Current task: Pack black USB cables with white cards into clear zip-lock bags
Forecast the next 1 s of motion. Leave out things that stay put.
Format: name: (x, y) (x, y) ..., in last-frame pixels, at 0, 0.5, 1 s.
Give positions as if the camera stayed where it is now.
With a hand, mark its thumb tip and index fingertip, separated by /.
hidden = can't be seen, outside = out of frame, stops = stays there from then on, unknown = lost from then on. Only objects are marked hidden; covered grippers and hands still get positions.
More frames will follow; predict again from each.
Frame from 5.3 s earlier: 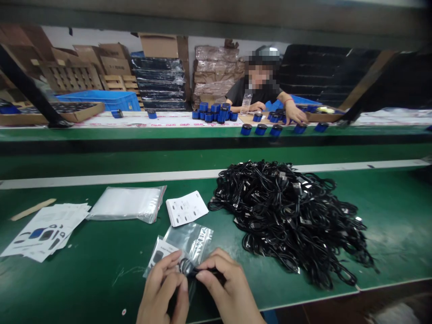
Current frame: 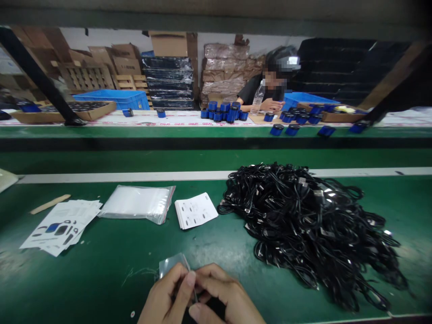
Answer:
right hand: (192, 311)/(178, 284) (192, 309)/(175, 284) (198, 287)/(180, 294)

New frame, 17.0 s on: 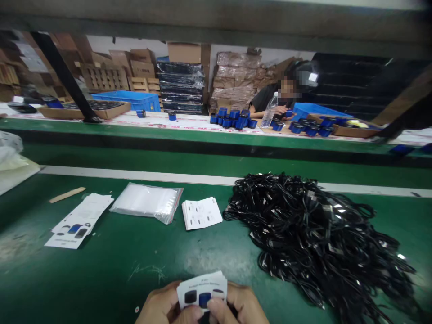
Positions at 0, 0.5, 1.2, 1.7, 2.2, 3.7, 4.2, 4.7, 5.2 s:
stack of white printed cards: hidden (212, 283) (210, 216) (203, 206) (199, 203) (198, 199) stops
plastic pack of zip-lock bags: (147, 202) (147, 202) (147, 202) (147, 202) (147, 202) (134, 202) (129, 209) (128, 209) (132, 208)
bunch of clear zip-lock bags: hidden hidden hidden hidden hidden hidden hidden (154, 199) (191, 226)

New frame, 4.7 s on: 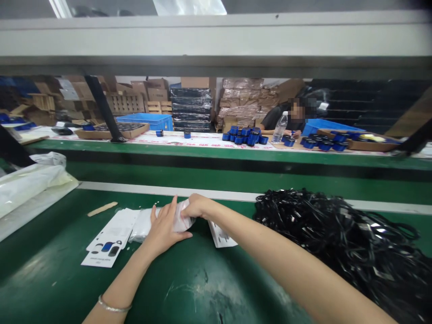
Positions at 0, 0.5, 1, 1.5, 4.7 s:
bunch of clear zip-lock bags: (184, 214) (234, 241) (245, 298) (241, 297) (241, 274)
left hand: (188, 231)/(178, 196) (186, 242)/(182, 203) (242, 292)/(233, 271) (230, 261)/(231, 272) unknown
right hand: (180, 207)/(184, 207) (235, 243)/(233, 244) (260, 306)/(257, 300) (259, 315)/(252, 266) (250, 311)/(239, 304)

